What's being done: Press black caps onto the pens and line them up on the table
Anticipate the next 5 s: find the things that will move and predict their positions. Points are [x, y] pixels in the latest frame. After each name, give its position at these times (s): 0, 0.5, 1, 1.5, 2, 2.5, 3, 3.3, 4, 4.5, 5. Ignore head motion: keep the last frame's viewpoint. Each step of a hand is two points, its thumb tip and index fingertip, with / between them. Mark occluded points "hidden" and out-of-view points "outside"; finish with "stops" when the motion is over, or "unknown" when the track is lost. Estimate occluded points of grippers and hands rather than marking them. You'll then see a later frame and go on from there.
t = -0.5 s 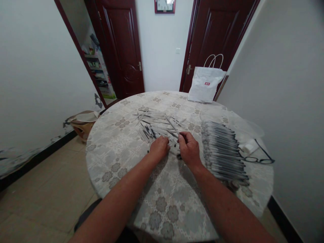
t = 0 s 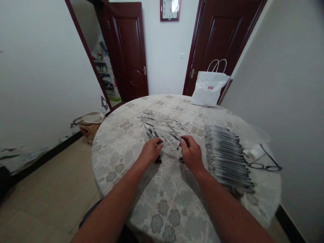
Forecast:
clear pen with black tip: [176, 136] [159, 145] [158, 146] [156, 148] [155, 147] [191, 148] [219, 130] [218, 130] hidden hidden hidden
left hand: [163, 145]/[164, 144] [142, 142]/[142, 140] [143, 142]/[144, 141] [143, 141]/[144, 139] [145, 140]/[146, 138] [155, 147]/[154, 146] [151, 145]/[150, 144] [150, 144]/[149, 144] [146, 145]/[148, 146] [142, 147]/[145, 147] [143, 148]/[145, 147]
right hand: [182, 140]/[180, 138] [171, 150]/[170, 147] [170, 151]/[169, 148] [165, 156]/[163, 153] [163, 152]/[163, 154] [200, 150]/[197, 150] [230, 133]/[227, 133] [228, 133]/[225, 133] [187, 150]/[184, 147] [181, 151]/[178, 151] [178, 152]/[178, 150]

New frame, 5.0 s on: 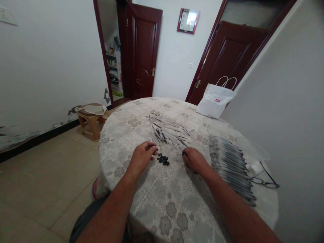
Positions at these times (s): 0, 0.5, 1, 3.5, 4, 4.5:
small black pen cap: [183, 153] [178, 149] [166, 144] [173, 153] stops
right hand: [186, 156]/[184, 155] [180, 153]/[179, 152] [167, 147]/[167, 147] outside/[82, 241] outside [84, 232]/[71, 236]

